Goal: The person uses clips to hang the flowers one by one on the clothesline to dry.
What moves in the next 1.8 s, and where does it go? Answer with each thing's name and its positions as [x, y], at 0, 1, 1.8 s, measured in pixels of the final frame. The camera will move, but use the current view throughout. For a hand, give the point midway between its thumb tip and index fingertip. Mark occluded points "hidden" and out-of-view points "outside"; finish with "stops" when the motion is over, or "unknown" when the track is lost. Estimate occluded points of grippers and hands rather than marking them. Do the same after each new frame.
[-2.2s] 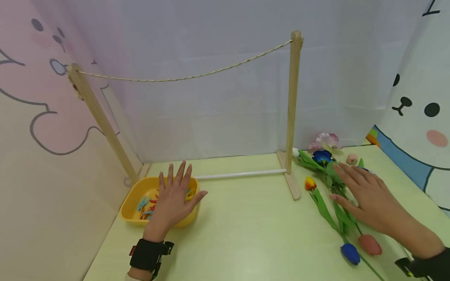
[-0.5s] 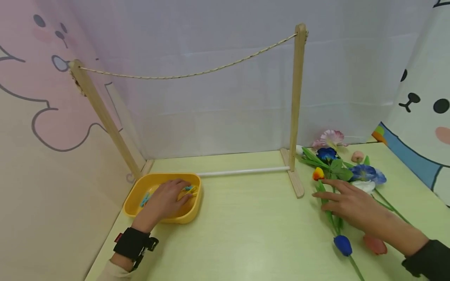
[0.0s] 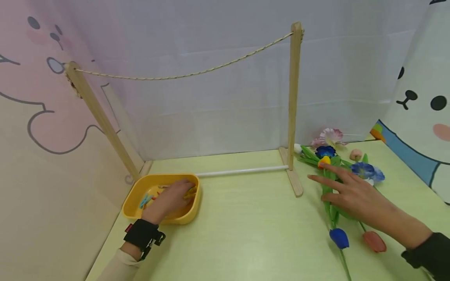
orange-yellow tulip: [329, 195] [302, 190] [277, 148]
yellow clothespin: [191, 194] [187, 179] [225, 128]
left hand: [194, 194] [189, 182] [225, 127]
right hand: [327, 203] [304, 188] [278, 154]

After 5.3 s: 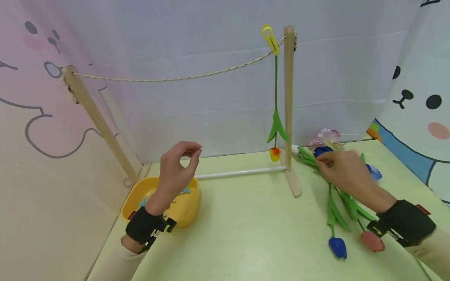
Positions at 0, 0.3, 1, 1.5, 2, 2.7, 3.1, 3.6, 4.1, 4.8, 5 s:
blue tulip: [331, 209] [331, 209] [331, 209] [328, 207] [328, 205] [320, 206] [322, 211] [318, 219] [329, 221] [331, 211] [330, 208]
red clothespin: hidden hidden [165, 201] [165, 201] [165, 201] [172, 204] [173, 207] [176, 205] [185, 197] [181, 188] [182, 188]
left hand: [200, 150] [188, 168] [175, 196] [175, 202] [171, 204] [173, 202] [171, 207] [176, 208] [185, 200] [184, 191] [183, 190]
right hand: [315, 163] [322, 175] [328, 196] [324, 196] [338, 188] [316, 204] [318, 207] [313, 212] [318, 210] [319, 198] [318, 195]

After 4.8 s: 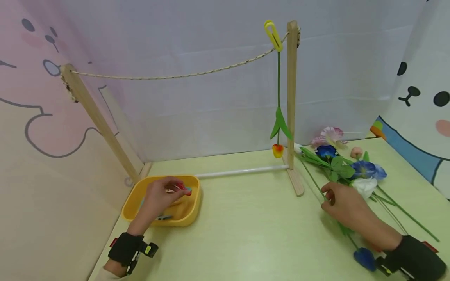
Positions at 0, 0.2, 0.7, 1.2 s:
blue tulip: [335, 211] [333, 208] [325, 191] [286, 155]
red clothespin: [181, 187] [183, 188] [194, 177] [224, 127]
left hand: [185, 190] [184, 189] [192, 176] [219, 121]
right hand: [322, 198] [321, 195] [315, 182] [284, 154]

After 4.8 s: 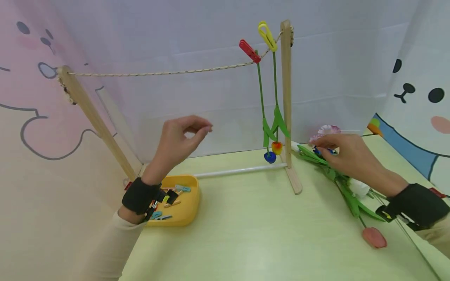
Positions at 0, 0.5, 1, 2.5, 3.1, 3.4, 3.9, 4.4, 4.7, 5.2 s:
white rose with leaves: [348, 180] [348, 180] [348, 180] [336, 168] [339, 166] [339, 158] [341, 153] [343, 146] [339, 142] [341, 145]
beige clothespin: hidden hidden hidden [174, 195] [178, 195] [180, 192] [181, 183] [190, 171] [197, 168] [199, 169]
left hand: [209, 127] [191, 177] [185, 192] [177, 200] [183, 198] [183, 194] [186, 186] [192, 170] [197, 166] [199, 165]
right hand: [315, 149] [332, 165] [350, 170] [342, 184] [345, 178] [345, 168] [351, 165] [351, 157] [345, 149] [349, 156]

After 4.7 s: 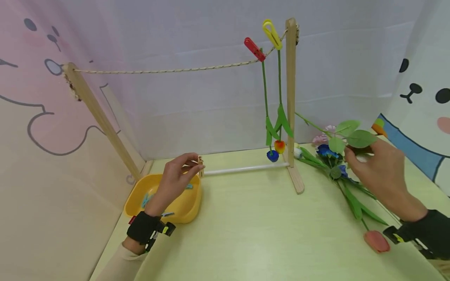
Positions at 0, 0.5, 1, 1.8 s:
white rose with leaves: [345, 140] [346, 143] [323, 137] [265, 124]
beige clothespin: [200, 165] [203, 166] [211, 141] [227, 57]
left hand: [200, 164] [202, 163] [209, 137] [222, 50]
right hand: [349, 149] [353, 155] [324, 144] [267, 127]

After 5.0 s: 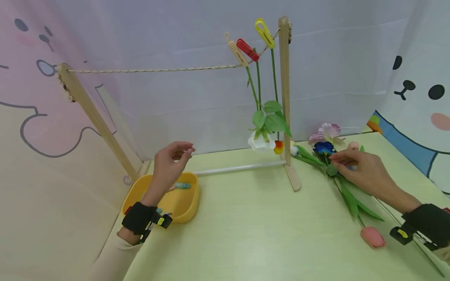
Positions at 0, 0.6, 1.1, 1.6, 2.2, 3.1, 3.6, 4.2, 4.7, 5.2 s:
blue-purple open flower: [354, 167] [354, 167] [353, 167] [350, 170] [347, 169] [352, 141] [374, 112] [350, 152] [344, 163] [344, 164]
light blue clothespin: [183, 186] [183, 186] [183, 186] [183, 186] [184, 187] [188, 191] [187, 190] [188, 193] [183, 181] [179, 173]
left hand: [191, 149] [185, 180] [178, 188] [175, 185] [176, 188] [186, 193] [185, 189] [185, 194] [180, 184] [176, 174]
right hand: [333, 164] [350, 168] [356, 171] [361, 175] [357, 176] [360, 154] [375, 122] [359, 161] [349, 172] [344, 199]

